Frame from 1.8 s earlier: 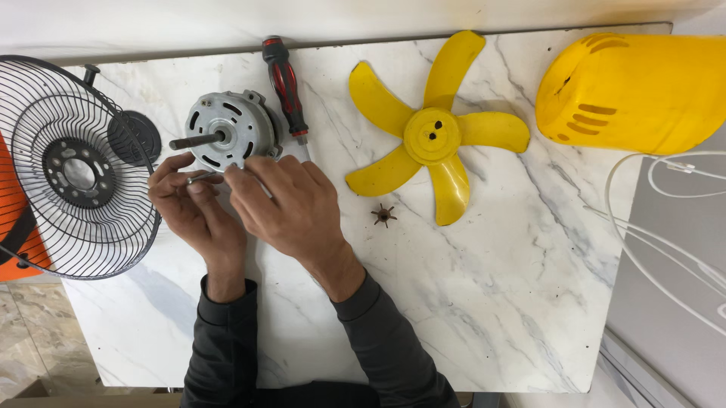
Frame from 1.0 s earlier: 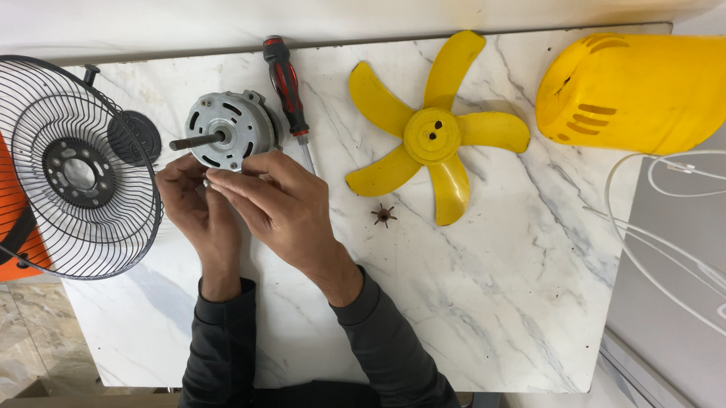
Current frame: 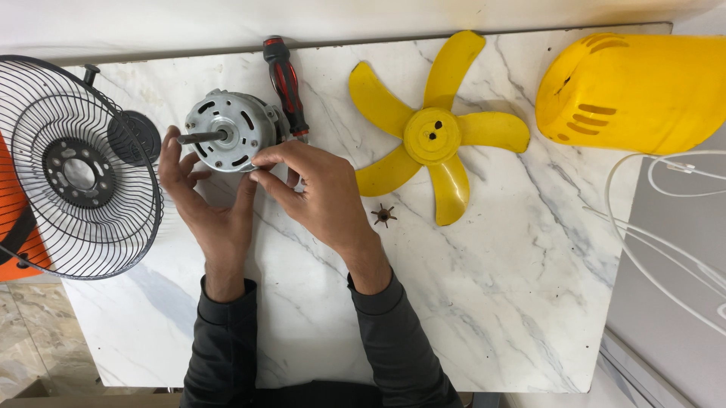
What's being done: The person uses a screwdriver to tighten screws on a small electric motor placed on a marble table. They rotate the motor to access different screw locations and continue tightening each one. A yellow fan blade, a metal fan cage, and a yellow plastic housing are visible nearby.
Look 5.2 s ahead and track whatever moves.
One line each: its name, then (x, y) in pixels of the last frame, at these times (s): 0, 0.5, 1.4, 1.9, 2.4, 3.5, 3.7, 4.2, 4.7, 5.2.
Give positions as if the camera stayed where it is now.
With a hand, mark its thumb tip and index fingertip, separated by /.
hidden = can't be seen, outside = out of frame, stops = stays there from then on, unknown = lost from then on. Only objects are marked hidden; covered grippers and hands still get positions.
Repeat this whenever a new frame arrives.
left hand: (252, 180)/(178, 150) (253, 171)/(200, 146) (242, 181)/(230, 186) (228, 179)/(219, 174) (228, 176)/(220, 172) (225, 176)/(218, 170) (224, 176)/(218, 172) (221, 177)/(220, 168) (228, 179)/(225, 170) (233, 176)/(227, 173)
right hand: (254, 176)/(257, 159) (253, 172)/(262, 168) (250, 178)/(246, 169) (239, 182)/(236, 171) (236, 184)/(233, 170) (235, 182)/(232, 167) (235, 179)/(232, 166) (232, 184)/(223, 164) (243, 183)/(229, 164) (238, 183)/(228, 168)

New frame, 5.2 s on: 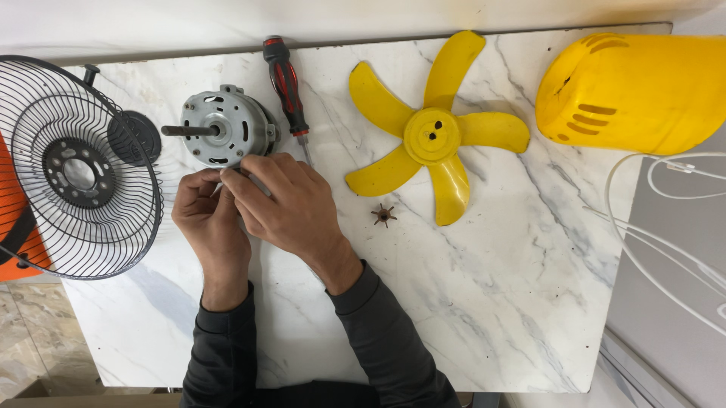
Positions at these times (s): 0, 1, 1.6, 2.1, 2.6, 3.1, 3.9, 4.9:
left hand: (232, 177)/(225, 174) (231, 175)/(221, 177) (231, 176)/(222, 180) (225, 175)/(216, 174) (221, 173)/(213, 174) (218, 175)/(208, 174) stops
right hand: (236, 184)/(227, 169) (225, 182)/(222, 158) (222, 181)/(225, 156) (220, 179)/(223, 155) (222, 180)/(222, 157) (220, 183)/(220, 158) (216, 184)/(213, 155) (242, 176)/(224, 155)

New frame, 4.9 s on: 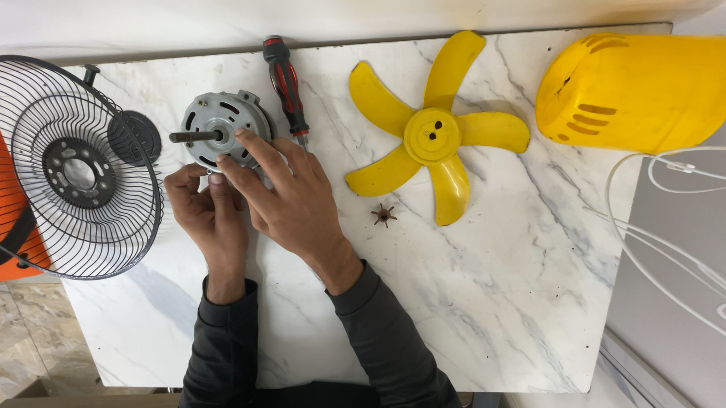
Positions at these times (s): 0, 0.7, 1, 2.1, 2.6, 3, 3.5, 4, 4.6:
red and black screwdriver: (288, 96) (288, 96) (287, 93) (293, 103) (287, 104) (283, 106) (277, 106) (272, 107) (270, 109)
right hand: (242, 177)/(225, 156) (289, 145)/(282, 108) (288, 131)/(299, 95) (284, 134)/(301, 110) (280, 137)/(298, 110) (275, 142)/(295, 113) (262, 150)/(290, 108) (259, 149)/(284, 109) (259, 153)/(283, 112)

